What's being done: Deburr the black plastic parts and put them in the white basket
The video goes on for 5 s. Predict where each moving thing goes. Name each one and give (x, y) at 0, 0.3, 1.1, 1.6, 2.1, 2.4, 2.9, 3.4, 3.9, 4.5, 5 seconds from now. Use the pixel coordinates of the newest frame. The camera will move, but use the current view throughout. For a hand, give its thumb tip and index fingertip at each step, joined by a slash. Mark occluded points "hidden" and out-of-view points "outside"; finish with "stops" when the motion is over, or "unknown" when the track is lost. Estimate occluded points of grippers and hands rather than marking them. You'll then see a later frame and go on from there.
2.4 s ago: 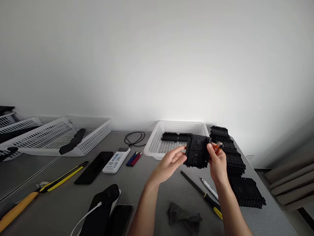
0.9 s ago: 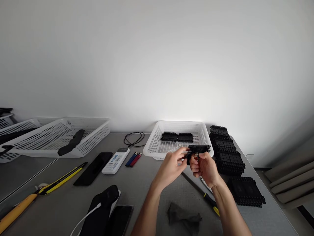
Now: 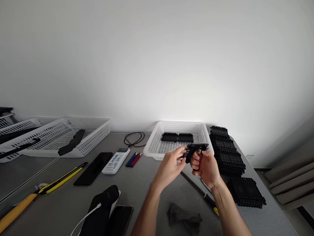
black ribbed plastic tray part: (196, 149) (192, 150) (197, 153) (193, 149) (198, 150) (202, 153) (198, 150) (193, 150) (201, 151) (188, 141) (190, 146)
orange lighter: (200, 159) (202, 157) (220, 149) (225, 149) (188, 167) (191, 166) (197, 160) (210, 156) (194, 164) (214, 149) (211, 149)
left hand: (188, 158)/(191, 148) (186, 156)/(186, 146) (185, 152)/(183, 147) (183, 152)/(181, 146) (185, 152)/(187, 148) (187, 155)/(190, 151) (184, 154)/(186, 149) (181, 152)/(180, 147) (188, 154)/(191, 149) (181, 150)/(176, 145) (186, 153)/(178, 143)
right hand: (201, 152)/(199, 159) (202, 150)/(199, 158) (209, 145)/(211, 145) (220, 146)/(216, 146) (189, 161)/(189, 171) (192, 160)/(192, 169) (199, 155)/(198, 163) (211, 150)/(210, 157) (195, 157)/(195, 165) (204, 147)/(209, 144) (201, 146)/(207, 143)

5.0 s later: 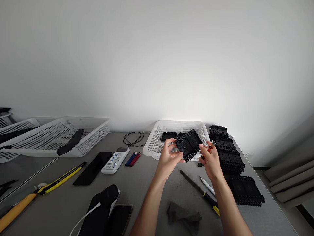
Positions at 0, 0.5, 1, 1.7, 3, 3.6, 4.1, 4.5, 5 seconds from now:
black ribbed plastic tray part: (189, 145) (196, 145) (191, 149) (197, 148) (185, 141) (186, 156) (194, 143) (191, 141) (187, 137)
orange lighter: (210, 148) (212, 146) (212, 146) (197, 158) (215, 150) (207, 154) (215, 149) (213, 148) (212, 149)
left hand: (185, 152)/(177, 142) (186, 152)/(186, 142) (183, 150)/(179, 142) (190, 157)/(190, 154) (181, 147)/(179, 141) (181, 150)/(180, 146) (177, 145)/(178, 138) (180, 146)/(179, 142) (179, 145)/(177, 142)
right hand: (200, 145)/(206, 142) (205, 143)/(203, 146) (208, 144)/(203, 144) (197, 154)/(197, 161) (208, 145)/(205, 149) (201, 148)/(200, 159) (204, 146)/(202, 139) (205, 144)/(204, 141) (208, 144)/(204, 157)

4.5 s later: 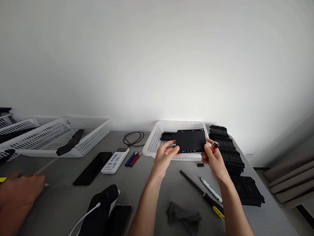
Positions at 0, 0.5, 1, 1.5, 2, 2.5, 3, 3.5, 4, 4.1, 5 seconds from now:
black ribbed plastic tray part: (191, 141) (187, 137) (186, 136) (186, 136) (186, 136) (191, 141) (188, 138) (191, 140) (197, 144) (198, 144) (194, 143)
orange lighter: (213, 148) (212, 149) (205, 150) (205, 150) (208, 148) (210, 146) (215, 145) (194, 158) (192, 165) (193, 165) (196, 162)
left hand: (180, 146)/(179, 142) (179, 145)/(177, 141) (178, 145)/(176, 141) (178, 145)/(176, 141) (178, 144)/(176, 141) (181, 147)/(180, 142) (179, 145)/(177, 141) (182, 147)/(180, 142) (185, 151)/(185, 146) (186, 151)/(185, 146) (182, 149)/(182, 145)
right hand: (205, 144)/(204, 141) (208, 144)/(204, 157) (204, 146)/(202, 153) (204, 146)/(199, 150) (207, 145)/(202, 143) (203, 145)/(208, 153) (213, 142)/(208, 147) (196, 149)/(191, 159) (191, 154)/(191, 164) (192, 155)/(192, 164) (195, 151)/(195, 162)

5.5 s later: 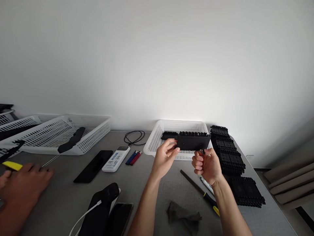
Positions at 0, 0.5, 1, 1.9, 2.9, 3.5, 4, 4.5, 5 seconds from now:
orange lighter: (203, 160) (201, 158) (218, 148) stops
left hand: (181, 148)/(180, 144) (181, 148)/(180, 144) (180, 147)/(178, 142) (178, 147)/(177, 143) (175, 144)/(176, 139) (175, 144)/(175, 141) (175, 144)/(175, 145) (175, 143)/(175, 143) (173, 141)/(173, 142)
right hand: (203, 151)/(203, 160) (202, 150)/(201, 159) (206, 146)/(208, 143) (208, 144)/(206, 146) (209, 144)/(206, 150) (208, 144)/(207, 153) stops

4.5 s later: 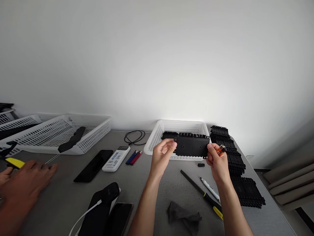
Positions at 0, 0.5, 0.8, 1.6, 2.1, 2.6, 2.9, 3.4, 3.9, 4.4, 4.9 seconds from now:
right hand: (208, 145)/(209, 150) (208, 145)/(209, 151) (208, 145)/(208, 151) (207, 145)/(208, 151) (208, 145)/(208, 151) (208, 144)/(211, 150) (208, 145)/(213, 152) (207, 145)/(208, 147) (207, 145)/(207, 143) (207, 145)/(207, 146) (207, 144)/(207, 149)

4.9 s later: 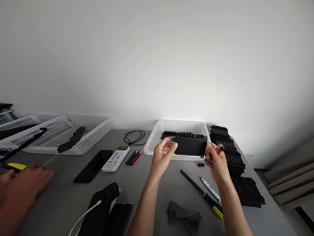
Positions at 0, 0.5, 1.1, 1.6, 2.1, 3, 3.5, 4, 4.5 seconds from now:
black ribbed plastic tray part: (190, 146) (191, 145) (177, 137) (179, 139) (184, 145) (193, 148) (190, 154) (188, 153) (187, 153)
orange lighter: (218, 149) (219, 149) (194, 172) (186, 197) (187, 200) (189, 204) stops
left hand: (177, 144)/(176, 140) (179, 146)/(178, 142) (168, 142)/(166, 138) (171, 143)/(168, 139) (173, 144)/(170, 138) (173, 146)/(178, 143) (178, 148)/(176, 138) (175, 148)/(174, 138) (175, 148)/(174, 139)
right hand: (207, 144)/(207, 149) (208, 144)/(206, 149) (193, 174)/(193, 178) (191, 203)/(186, 198) (187, 200)/(185, 197) (208, 152)/(206, 152) (204, 167)/(203, 157) (207, 211)/(201, 197) (211, 201)/(208, 199)

